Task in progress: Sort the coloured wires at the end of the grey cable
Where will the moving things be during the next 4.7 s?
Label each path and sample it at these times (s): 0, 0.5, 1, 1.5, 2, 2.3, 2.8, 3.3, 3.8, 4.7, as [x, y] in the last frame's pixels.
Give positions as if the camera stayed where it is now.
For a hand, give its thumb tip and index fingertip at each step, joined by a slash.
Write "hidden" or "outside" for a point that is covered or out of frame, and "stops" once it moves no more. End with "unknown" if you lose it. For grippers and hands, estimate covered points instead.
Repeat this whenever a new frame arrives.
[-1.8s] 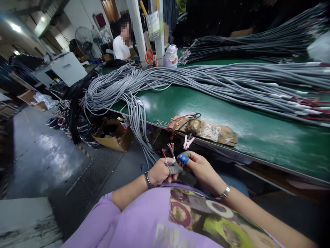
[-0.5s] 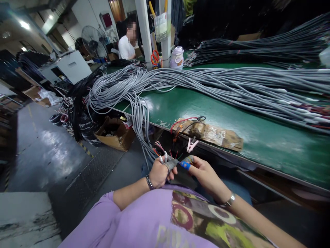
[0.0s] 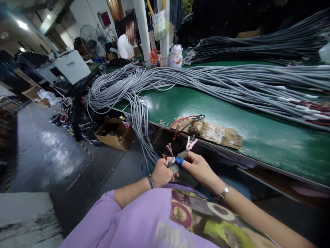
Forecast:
left hand: [180, 167]/[177, 169] [183, 164]/[178, 171] [178, 158]/[174, 166] [175, 155]/[173, 162] [179, 161]/[175, 166] [177, 159]/[173, 166] [178, 158]/[174, 166] [176, 155]/[172, 163] [191, 154]/[184, 161] [189, 157]/[183, 166]
right hand: [175, 159]/[179, 162] [182, 155]/[184, 159] [179, 159]/[181, 161] [176, 166]/[179, 171] [180, 159]/[182, 161] [181, 159]/[184, 162] [179, 158]/[181, 162] [190, 153]/[191, 158] [196, 136]/[187, 144] [193, 139]/[188, 144]

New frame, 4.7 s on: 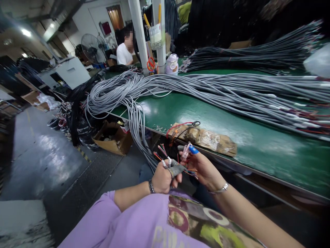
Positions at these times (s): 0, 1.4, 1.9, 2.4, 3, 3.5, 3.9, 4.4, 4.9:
left hand: [184, 164]/[179, 173] [179, 162]/[175, 168] [182, 160]/[178, 168] [178, 164]/[174, 171] [186, 171]/[181, 179] [181, 163]/[178, 169] [184, 162]/[181, 166] [185, 165]/[181, 170] [184, 161]/[180, 167]
right hand: [189, 146]/[183, 150] [189, 145]/[183, 149] [191, 143]/[182, 147] [187, 157]/[179, 160] [180, 166]/[182, 169] [192, 148]/[186, 155] [191, 142]/[182, 150] [196, 143]/[184, 150] [189, 144]/[184, 151]

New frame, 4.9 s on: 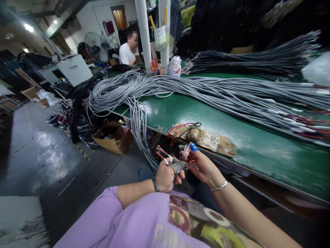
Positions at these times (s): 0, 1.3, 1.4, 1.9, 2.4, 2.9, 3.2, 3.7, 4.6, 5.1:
left hand: [185, 160]/[180, 166] [193, 178]/[186, 183] [189, 172]/[184, 177] [190, 175]/[183, 181] [178, 164]/[174, 170] [180, 167]/[176, 174] [178, 163]/[175, 171] [181, 167]/[179, 174] [186, 175]/[180, 180] [180, 165]/[176, 173]
right hand: [190, 144]/[185, 151] [183, 167]/[185, 170] [188, 162]/[186, 167] [183, 167]/[184, 171] [183, 166]/[187, 173] [177, 163]/[180, 168] [181, 163]/[182, 166] [181, 163]/[181, 166] [178, 168]/[181, 172] [181, 165]/[183, 169]

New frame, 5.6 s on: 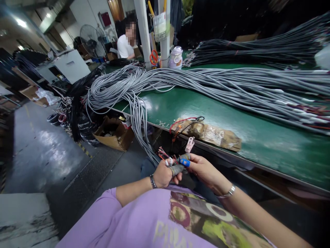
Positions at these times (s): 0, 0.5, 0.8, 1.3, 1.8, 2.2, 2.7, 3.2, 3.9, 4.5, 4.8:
left hand: [187, 165]/[182, 172] [182, 161]/[178, 170] [182, 160]/[178, 166] [190, 158]/[186, 163] [191, 161]/[187, 167] [189, 158]/[184, 164] [190, 157]/[186, 163] [187, 159]/[183, 165] [188, 154]/[184, 161] [187, 163]/[183, 167] [196, 172]/[186, 175]
right hand: [181, 161]/[181, 164] [185, 158]/[186, 162] [197, 145]/[190, 151] [197, 138]/[186, 146] [200, 138]/[186, 144] [194, 141]/[188, 148] [194, 137]/[187, 146] [194, 138]/[187, 144] [195, 137]/[185, 145] [195, 154]/[187, 159] [185, 164]/[186, 165]

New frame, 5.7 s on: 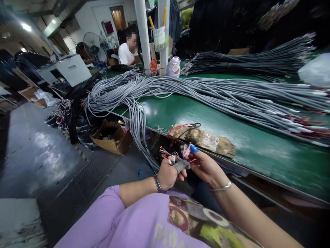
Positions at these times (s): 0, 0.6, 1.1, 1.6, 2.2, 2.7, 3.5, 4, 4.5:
left hand: [188, 160]/[184, 167] [183, 165]/[180, 173] [182, 166]/[178, 172] [178, 159]/[176, 165] [184, 161]/[181, 168] [182, 163]/[180, 170] [185, 160]/[182, 168] [182, 162]/[180, 170] [193, 178]/[185, 178]
right hand: [190, 146]/[187, 153] [196, 164]/[186, 166] [183, 163]/[186, 168] [195, 152]/[189, 159] [191, 143]/[186, 149] [190, 146]/[185, 149] [194, 143]/[181, 149] [199, 146]/[184, 151] [184, 169]/[185, 172]

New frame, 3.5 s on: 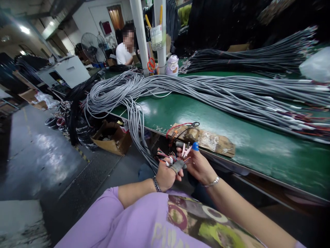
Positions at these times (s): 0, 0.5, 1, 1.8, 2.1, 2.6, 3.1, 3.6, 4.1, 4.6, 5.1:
left hand: [183, 160]/[181, 168] [181, 163]/[179, 170] [191, 178]/[184, 179] [185, 172]/[181, 175] [183, 168]/[179, 173] [185, 160]/[183, 167] [183, 163]/[181, 168] [186, 159]/[183, 167] [179, 164]/[177, 170] [181, 167]/[177, 172] [177, 160]/[176, 165]
right hand: [193, 143]/[180, 149] [197, 145]/[183, 151] [183, 170]/[184, 172] [179, 167]/[180, 169] [183, 163]/[184, 168] [192, 143]/[182, 151] [193, 143]/[185, 149] [190, 143]/[183, 149] [190, 162]/[183, 165] [180, 164]/[182, 168] [194, 153]/[186, 159]

